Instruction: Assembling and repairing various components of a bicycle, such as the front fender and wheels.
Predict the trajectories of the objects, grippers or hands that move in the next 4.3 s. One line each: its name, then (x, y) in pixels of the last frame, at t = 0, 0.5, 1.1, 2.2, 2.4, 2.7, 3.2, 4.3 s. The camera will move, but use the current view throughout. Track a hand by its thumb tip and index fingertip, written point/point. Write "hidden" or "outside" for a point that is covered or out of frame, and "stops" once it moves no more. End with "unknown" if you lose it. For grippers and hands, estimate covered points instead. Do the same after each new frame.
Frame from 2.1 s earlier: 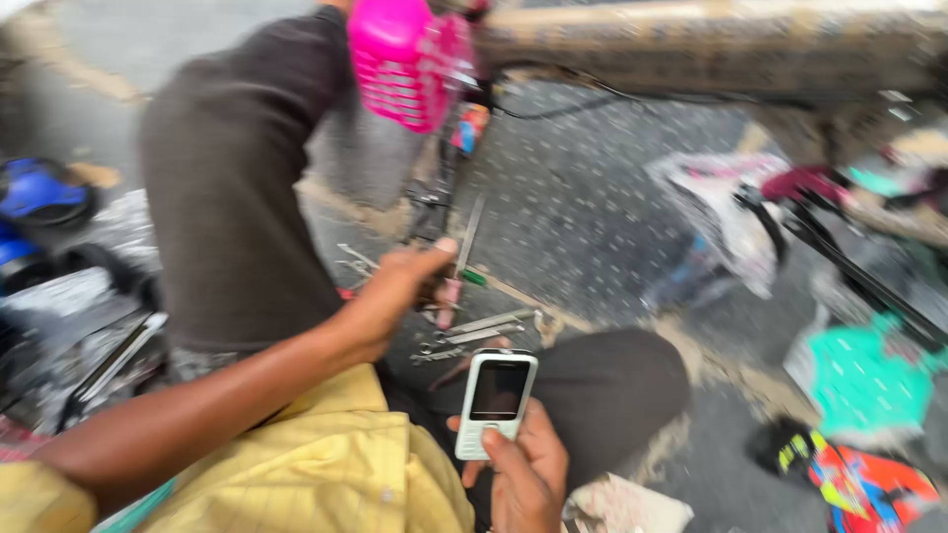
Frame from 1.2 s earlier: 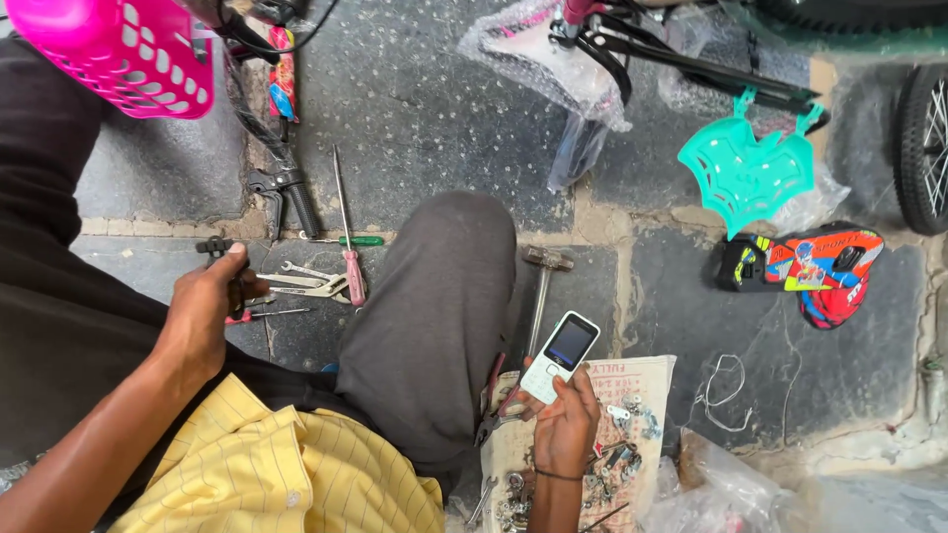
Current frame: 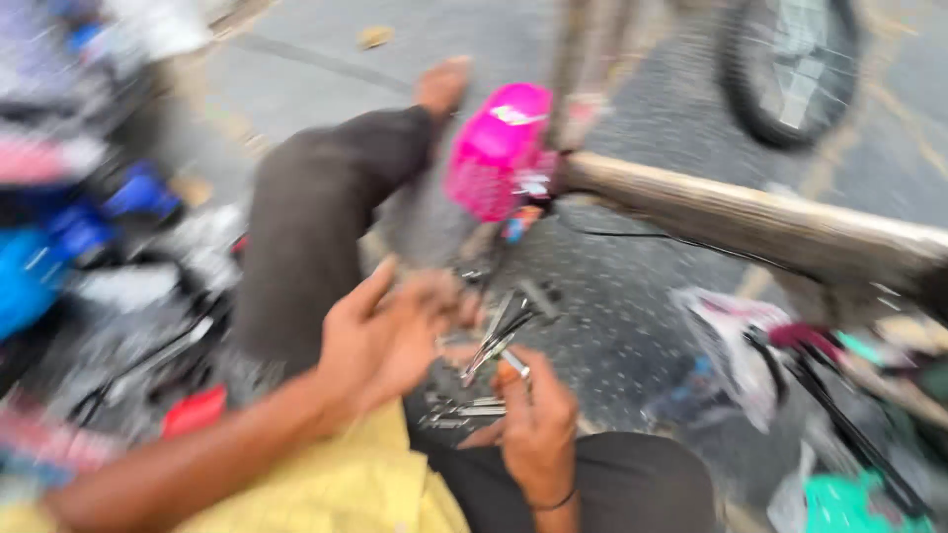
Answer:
black brake caliper with bolt: (512, 323) (388, 253) (393, 258) (429, 295) (441, 284) (406, 18) (465, 38) (462, 45)
left hand: (420, 270)/(461, 305) (381, 278)/(384, 258) (381, 270)/(379, 242) (405, 307)/(414, 277) (411, 286)/(423, 261) (407, 48)/(419, 46) (470, 32)/(469, 43) (466, 44)/(467, 70)
right hand: (501, 367)/(495, 352) (414, 291)/(411, 284) (424, 297)/(411, 289) (444, 335)/(428, 320) (436, 324)/(430, 316) (505, 225)/(500, 223) (467, 128)/(514, 110) (453, 129)/(499, 105)

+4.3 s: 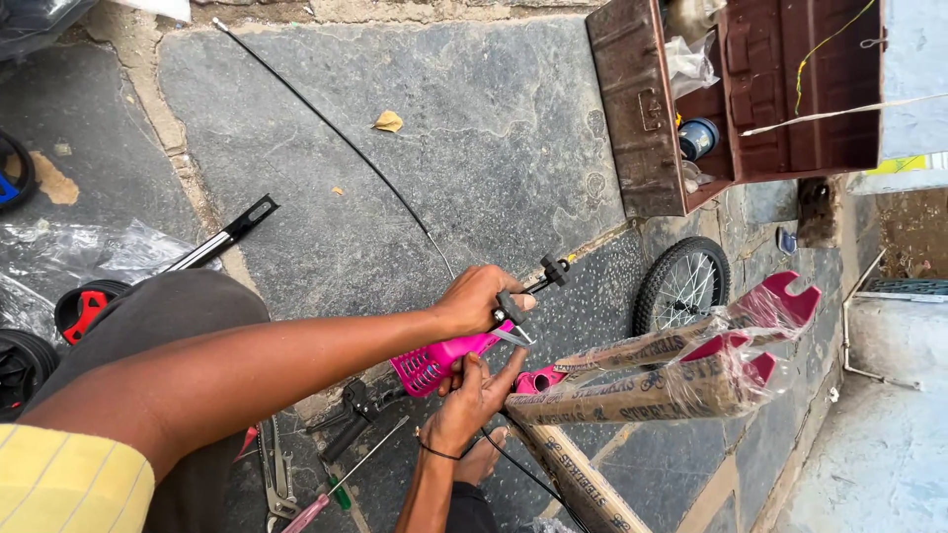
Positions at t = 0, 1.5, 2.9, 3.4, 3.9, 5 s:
black brake caliper with bolt: (529, 290) (525, 284) (548, 297) (548, 299) stops
left hand: (537, 305)/(518, 308) (536, 298)/(517, 314) (541, 331)/(530, 319) (539, 330)/(524, 323) stops
right hand: (472, 358)/(524, 348) (479, 353)/(526, 342) (517, 353)/(515, 344) (540, 362)/(533, 350) (546, 366)/(550, 351) (540, 353)/(548, 341)

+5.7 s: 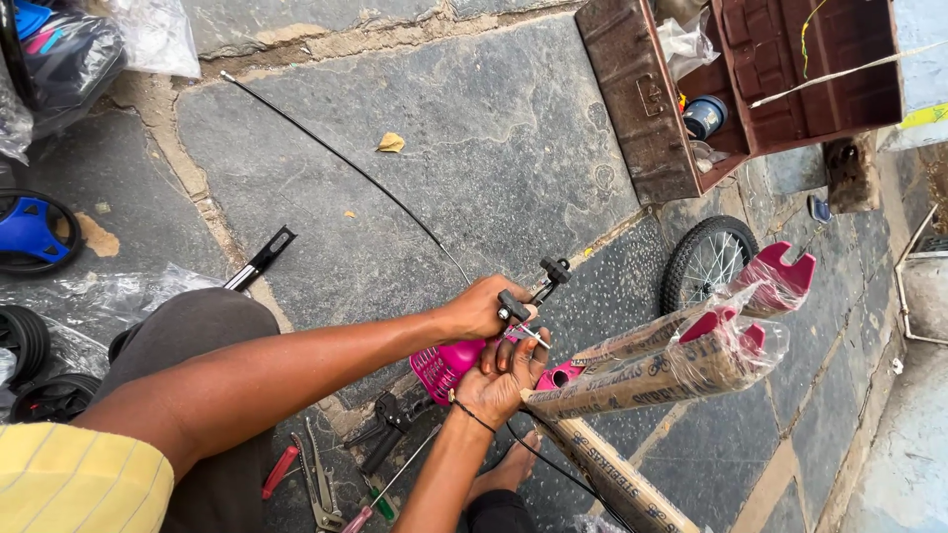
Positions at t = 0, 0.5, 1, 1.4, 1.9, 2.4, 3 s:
black brake caliper with bolt: (532, 295) (532, 295) (532, 298) (564, 303) (570, 303) (574, 306) (578, 309)
paper-wrapped bicycle frame with fork and pink basket: (615, 477) (615, 477) outside outside (672, 526) (672, 526) (677, 511)
left hand: (535, 314)/(524, 319) (541, 322)/(518, 324) (543, 331)/(537, 319) (539, 326)/(548, 310) (561, 335)/(546, 314) (567, 333)/(548, 307) (566, 332)/(547, 327)
right hand: (535, 344)/(543, 331) (521, 336)/(525, 326) (579, 423)/(583, 405) (575, 411)/(579, 396) (494, 393)/(495, 381) (562, 436)/(549, 428) (638, 463)/(624, 466)

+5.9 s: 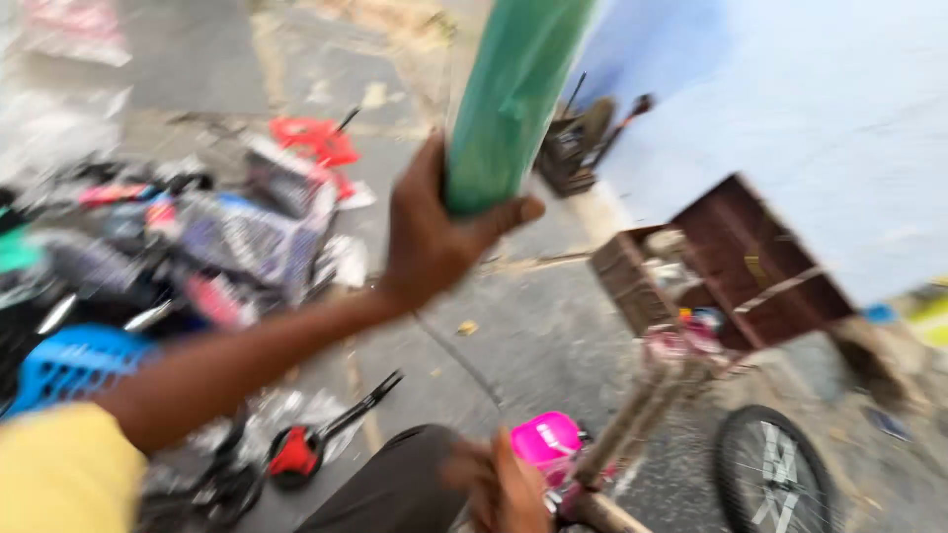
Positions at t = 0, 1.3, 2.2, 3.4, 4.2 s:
black brake caliper with bolt: hidden (608, 392) (606, 392) (649, 376) (655, 383)
teal fender with wire stay: (515, 89) (781, 531) (758, 517) (727, 498) (720, 516)
left hand: (535, 210)/(486, 171) (617, 359)/(594, 379) (623, 377)/(621, 391) (622, 377)/(619, 382) (626, 392)/(620, 389)
right hand: (539, 473)/(476, 457) (813, 517)/(836, 514) (813, 505)/(826, 508) (644, 443)/(639, 440) (652, 461)/(647, 457)

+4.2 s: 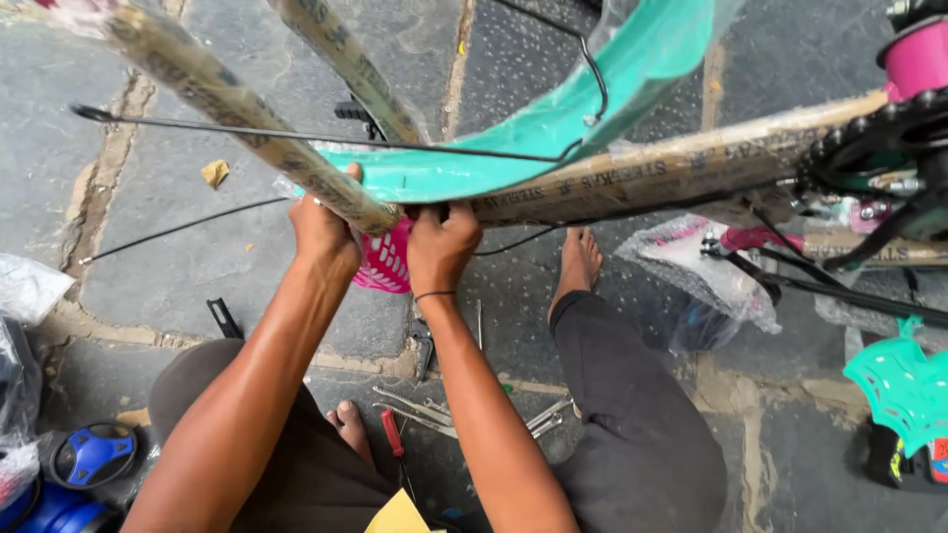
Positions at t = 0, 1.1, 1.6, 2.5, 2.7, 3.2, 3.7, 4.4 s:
teal fender with wire stay: (533, 151) (585, 137) (583, 134) (593, 136) (595, 138) (592, 136) (533, 128) (510, 115)
left hand: (351, 170)/(349, 171) (335, 171)/(353, 177) (337, 173)/(353, 181) (333, 170)/(348, 176) (339, 175)/(349, 184) (333, 169)/(349, 171) (333, 164)/(349, 166) (332, 174)/(346, 172)
right hand: (436, 198)/(432, 198) (428, 200)/(440, 196) (434, 202)/(447, 219) (430, 207)/(438, 209) (426, 203)/(430, 200) (438, 209)/(453, 237) (421, 215)/(422, 228) (427, 216)/(413, 194)

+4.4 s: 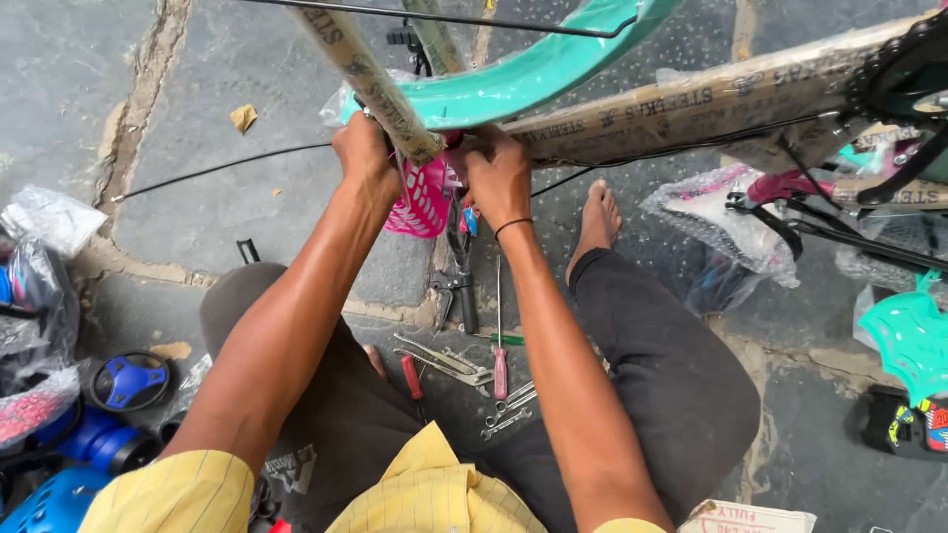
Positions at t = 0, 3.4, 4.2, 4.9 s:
black brake caliper with bolt: (412, 52) hidden (397, 40) (406, 31)
teal fender with wire stay: (541, 74) (515, 62) stops
small steel spanner: hidden (481, 336) (438, 139) (441, 137)
right hand: (467, 149)/(454, 129) (457, 348)/(455, 335) (442, 157)/(437, 151) (449, 154)/(437, 144)

